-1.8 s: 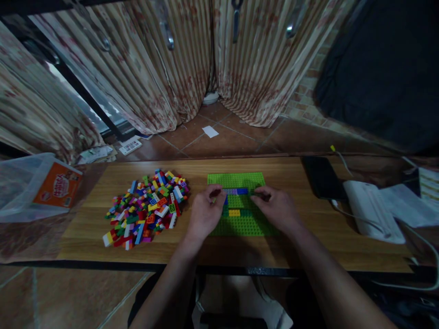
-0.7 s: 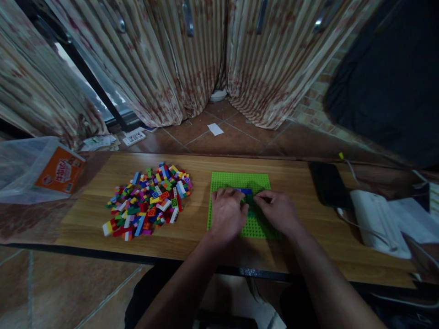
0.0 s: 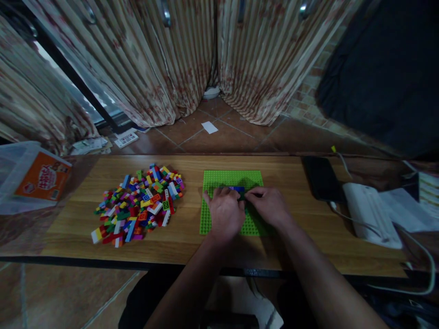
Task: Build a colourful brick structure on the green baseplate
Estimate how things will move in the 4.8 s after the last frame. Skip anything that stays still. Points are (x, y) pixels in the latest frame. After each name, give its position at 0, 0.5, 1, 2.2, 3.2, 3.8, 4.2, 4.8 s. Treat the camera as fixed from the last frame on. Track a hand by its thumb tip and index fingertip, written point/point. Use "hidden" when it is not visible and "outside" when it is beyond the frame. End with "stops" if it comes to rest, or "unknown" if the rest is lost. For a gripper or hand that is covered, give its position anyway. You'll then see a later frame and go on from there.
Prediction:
left hand: (241, 202)/(241, 201) (241, 203)/(240, 207) (227, 193)/(230, 194) (243, 216)/(243, 200) (229, 202)/(231, 193) (238, 212)/(243, 203) (239, 213)/(244, 204) (236, 206)/(241, 200)

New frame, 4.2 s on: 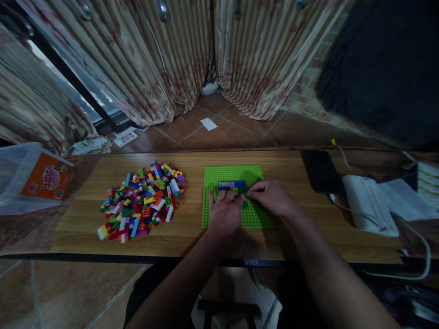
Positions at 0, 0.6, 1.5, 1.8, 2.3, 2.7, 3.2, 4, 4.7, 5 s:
small orange brick: hidden hidden hidden hidden hidden hidden hidden (152, 203) (255, 194) (248, 197)
left hand: (239, 207)/(244, 198) (237, 201)/(242, 194) (236, 206)/(238, 213) (234, 205)/(238, 206) (231, 194)/(238, 193) (218, 188)/(225, 194) (130, 182)/(159, 192) (63, 185)/(102, 187) (227, 197)/(233, 195) (233, 199)/(239, 192)
right hand: (247, 193)/(246, 196) (251, 189)/(251, 193) (249, 207)/(250, 213) (251, 197)/(252, 203) (242, 180)/(246, 183) (223, 189)/(227, 190) (170, 222)/(167, 214) (154, 207)/(153, 205) (257, 195)/(253, 192) (250, 198)/(245, 197)

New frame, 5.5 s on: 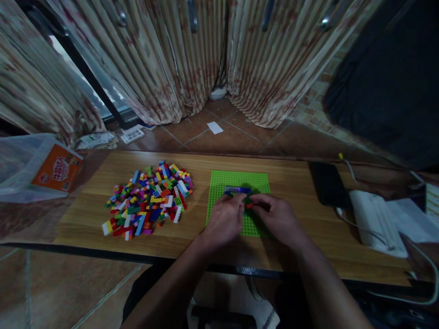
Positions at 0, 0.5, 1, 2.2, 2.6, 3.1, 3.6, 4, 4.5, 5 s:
right hand: (254, 206)/(247, 201) (252, 201)/(249, 204) (252, 203)/(248, 207) (252, 203)/(248, 207) (252, 203)/(249, 208) (259, 203)/(256, 206) (256, 208)/(251, 209) stops

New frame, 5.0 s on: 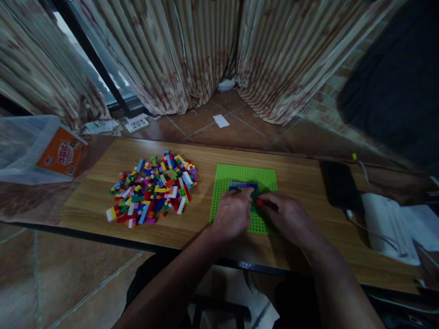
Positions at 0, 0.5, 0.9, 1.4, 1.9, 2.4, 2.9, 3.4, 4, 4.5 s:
left hand: (248, 205)/(255, 191) (245, 200)/(253, 187) (250, 202)/(254, 190) (250, 202)/(254, 190) (252, 205)/(254, 191) (249, 202)/(253, 190) (250, 201)/(254, 190) (249, 201)/(253, 190) (249, 200)/(255, 188) (246, 190)/(250, 184)
right hand: (263, 205)/(257, 204) (260, 204)/(254, 201) (260, 200)/(254, 204) (259, 198)/(255, 203) (257, 200)/(257, 205) (266, 195)/(263, 203) (263, 202)/(260, 209) (263, 203)/(258, 208) (263, 203)/(256, 207) (266, 194)/(261, 197)

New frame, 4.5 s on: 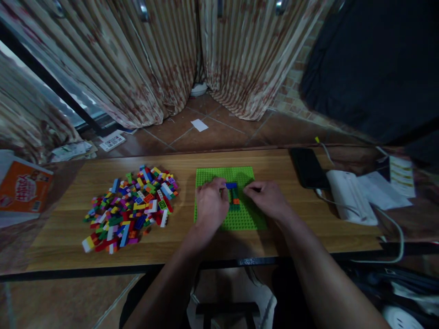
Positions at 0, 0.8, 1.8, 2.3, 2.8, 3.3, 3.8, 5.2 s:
left hand: (225, 190)/(229, 184) (228, 188)/(227, 185) (227, 188)/(227, 185) (231, 188)/(229, 183) (234, 192)/(230, 185) (230, 190)/(229, 183) (209, 187)/(213, 180) (211, 190)/(214, 183)
right hand: (245, 191)/(241, 194) (240, 188)/(236, 191) (239, 188)/(236, 191) (240, 186)/(237, 191) (239, 186)/(237, 192) (241, 184)/(237, 188) (240, 185)/(232, 184) (235, 183)/(235, 185)

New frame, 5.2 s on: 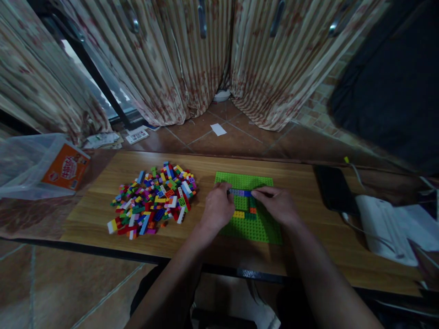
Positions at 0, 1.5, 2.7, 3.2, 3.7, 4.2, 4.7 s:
left hand: (229, 195)/(233, 188) (235, 212)/(236, 193) (239, 209)/(241, 195) stops
right hand: (254, 192)/(252, 194) (253, 214)/(252, 194) (263, 204)/(262, 199) (262, 205)/(262, 200) (261, 204)/(263, 202) (258, 193)/(263, 199) (257, 195)/(263, 199)

